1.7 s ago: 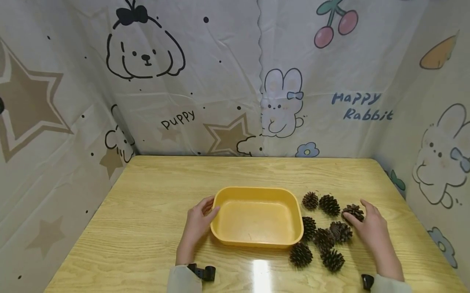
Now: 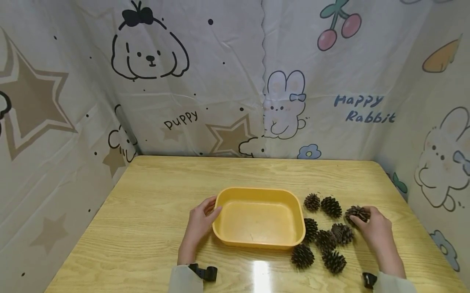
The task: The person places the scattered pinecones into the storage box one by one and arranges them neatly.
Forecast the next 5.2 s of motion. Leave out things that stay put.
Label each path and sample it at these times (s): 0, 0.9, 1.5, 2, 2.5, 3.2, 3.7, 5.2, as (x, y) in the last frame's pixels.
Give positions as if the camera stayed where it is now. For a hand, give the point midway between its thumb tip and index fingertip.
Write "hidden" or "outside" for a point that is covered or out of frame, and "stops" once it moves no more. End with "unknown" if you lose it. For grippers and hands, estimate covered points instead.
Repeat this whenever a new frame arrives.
brown pinecone: (358, 216) (360, 214) (357, 213) (352, 211) (341, 210) (324, 208) (307, 206) (263, 206)
right hand: (354, 209) (358, 208) (356, 208) (350, 207) (339, 206) (320, 204) (305, 204) (262, 203)

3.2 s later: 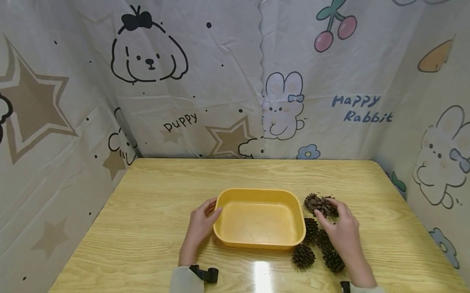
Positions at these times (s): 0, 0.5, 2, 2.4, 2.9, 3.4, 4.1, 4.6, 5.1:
brown pinecone: (323, 207) (306, 206) (264, 206) (254, 207) (246, 209) (238, 209) stops
right hand: (319, 204) (305, 204) (262, 203) (253, 204) (244, 206) (236, 207) stops

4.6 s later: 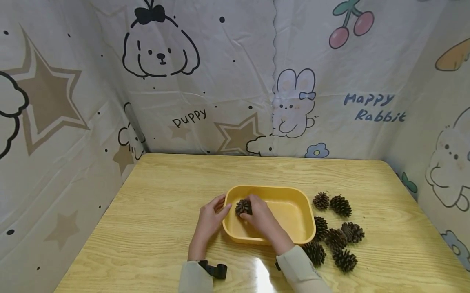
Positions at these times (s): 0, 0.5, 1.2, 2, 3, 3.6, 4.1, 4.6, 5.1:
right hand: (243, 206) (242, 204) (248, 200) (269, 202) (321, 204) (362, 216) (359, 219) (351, 220) (347, 221)

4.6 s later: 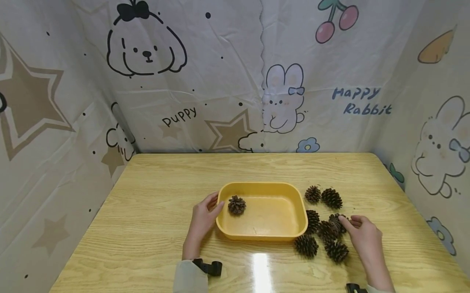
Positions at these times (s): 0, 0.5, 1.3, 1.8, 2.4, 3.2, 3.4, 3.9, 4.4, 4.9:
brown pinecone: (339, 224) (337, 224) (342, 218) (342, 211) (337, 207) (316, 204) (310, 203) (301, 199) (289, 199) (278, 199)
right hand: (342, 213) (338, 214) (344, 210) (344, 205) (337, 203) (316, 201) (310, 200) (302, 198) (290, 197) (279, 196)

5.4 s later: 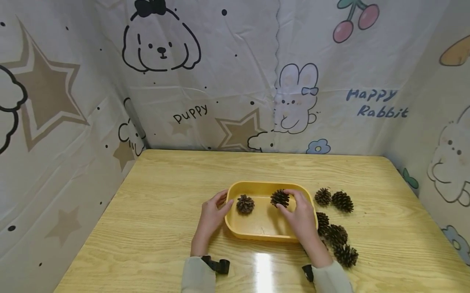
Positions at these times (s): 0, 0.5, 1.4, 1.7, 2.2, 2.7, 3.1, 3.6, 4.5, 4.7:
brown pinecone: (280, 199) (274, 200) (263, 201) stops
right hand: (279, 196) (271, 197) (260, 199) (260, 201) (259, 201) (260, 196) (271, 191) (286, 194) (327, 199) (334, 198)

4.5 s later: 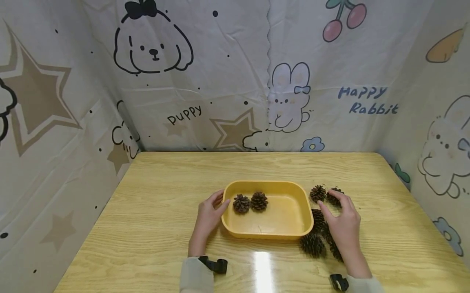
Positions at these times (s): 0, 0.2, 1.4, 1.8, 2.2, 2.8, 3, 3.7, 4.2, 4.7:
dark brown pinecone: (336, 197) (336, 197) (336, 198) (336, 197) (339, 200) (340, 198) (339, 197) (335, 195) (328, 194) (319, 193)
right hand: (322, 196) (328, 195) (336, 196) (336, 196) (339, 195) (340, 193) (338, 192) (333, 191) (326, 190) (318, 190)

